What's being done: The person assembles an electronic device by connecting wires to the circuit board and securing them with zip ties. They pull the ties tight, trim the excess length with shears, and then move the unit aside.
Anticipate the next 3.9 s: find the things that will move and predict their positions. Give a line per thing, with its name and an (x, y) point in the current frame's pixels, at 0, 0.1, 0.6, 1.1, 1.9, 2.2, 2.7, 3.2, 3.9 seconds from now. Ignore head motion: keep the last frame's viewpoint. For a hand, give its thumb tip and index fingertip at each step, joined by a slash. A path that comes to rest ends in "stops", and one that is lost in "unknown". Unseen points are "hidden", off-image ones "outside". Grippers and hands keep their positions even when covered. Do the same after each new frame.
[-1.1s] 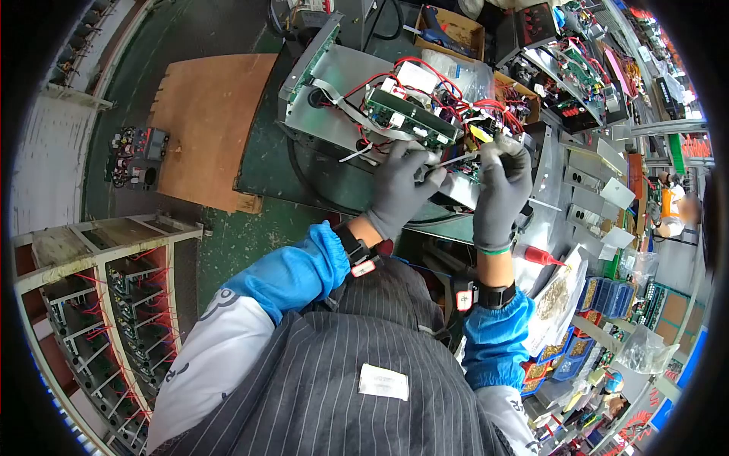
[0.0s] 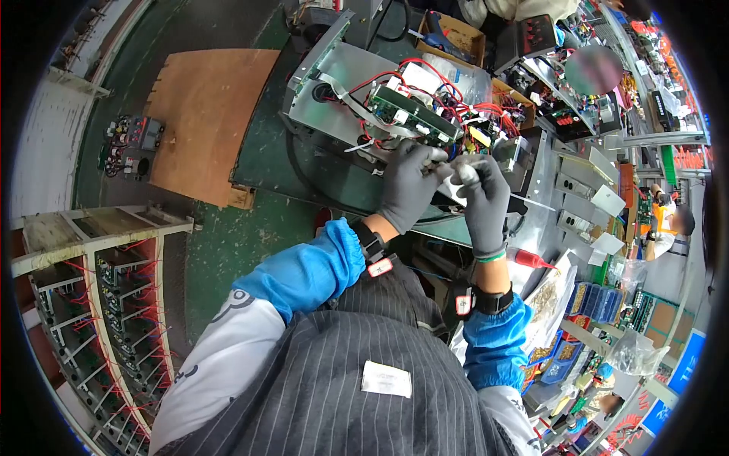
black-handled shears: hidden hidden hidden hidden (505, 311) (505, 312) (481, 248) (456, 194) (409, 176)
left hand: (447, 171)/(441, 156) (446, 168)/(441, 157) (447, 170)/(439, 163) (442, 173)/(444, 167) (422, 178)/(425, 166) (448, 194)/(454, 174) (435, 155)/(438, 147) (447, 160)/(443, 152) (365, 150)/(366, 134)
right hand: (464, 164)/(459, 164) (478, 164)/(474, 165) (478, 167)/(472, 169) (465, 208)/(471, 192) (492, 314)/(508, 314) (500, 312)/(509, 311) (476, 272)/(498, 244) (465, 205)/(471, 185) (431, 185)/(428, 159)

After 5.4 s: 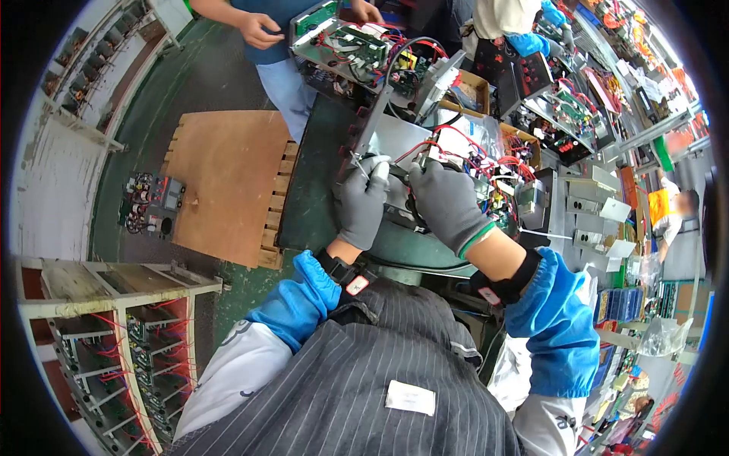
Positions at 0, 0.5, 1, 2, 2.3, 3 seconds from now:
black-handled shears: (408, 180) (404, 176) (525, 219) (535, 246) (522, 265) (522, 258)
white zip tie: (546, 235) (546, 235) (546, 235) (546, 235) (554, 237) (563, 236)
left hand: (385, 168)/(390, 164) (379, 170)/(388, 162) (466, 152)/(474, 155) (539, 170)/(537, 173) (540, 236)/(535, 222) (548, 229)/(544, 229)
right hand: (425, 190)/(426, 178) (418, 191)/(417, 172) (526, 240)/(537, 214) (520, 273)/(545, 243) (502, 282)/(527, 269) (512, 273)/(532, 251)

